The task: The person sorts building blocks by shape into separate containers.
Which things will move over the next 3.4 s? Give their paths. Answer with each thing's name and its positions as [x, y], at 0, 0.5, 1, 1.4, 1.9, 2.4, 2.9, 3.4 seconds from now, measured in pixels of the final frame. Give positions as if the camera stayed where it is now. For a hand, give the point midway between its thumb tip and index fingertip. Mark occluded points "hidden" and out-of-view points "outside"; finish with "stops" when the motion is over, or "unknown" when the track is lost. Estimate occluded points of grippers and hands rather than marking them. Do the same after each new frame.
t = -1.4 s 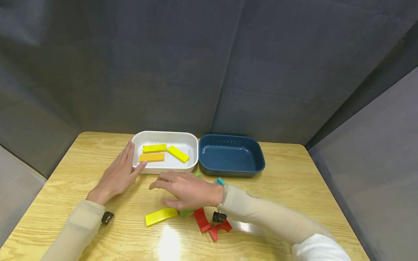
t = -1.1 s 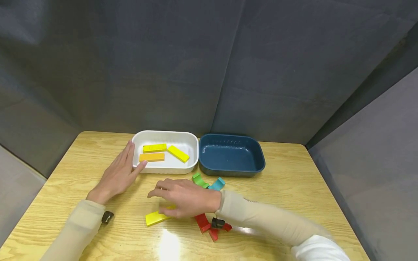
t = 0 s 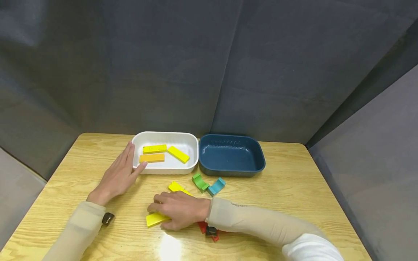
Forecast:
yellow rectangular block: [161, 216] [161, 216] [161, 217] [161, 217] [161, 217] [163, 214] [166, 201] [168, 178]
right hand: [163, 215] [165, 215] [166, 215] [166, 215] [165, 214] [167, 213] [171, 198] [173, 178]

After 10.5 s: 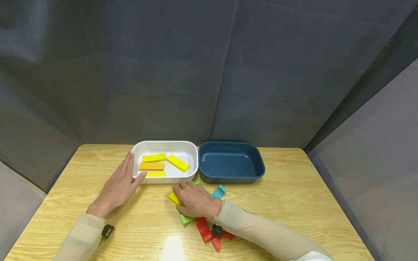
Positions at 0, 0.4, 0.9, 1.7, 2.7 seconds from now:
yellow rectangular block: [180, 202] [180, 202] [180, 201] [179, 201] [178, 178]
right hand: [184, 198] [185, 198] [186, 198] [184, 196] [182, 176]

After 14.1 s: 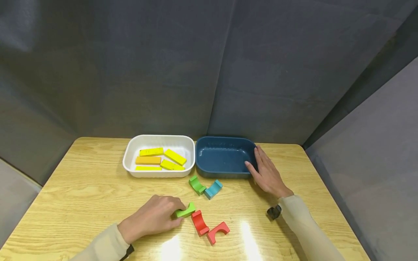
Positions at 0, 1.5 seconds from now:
light green arch block: [185, 212] [193, 167]
left hand: [192, 212] [198, 170]

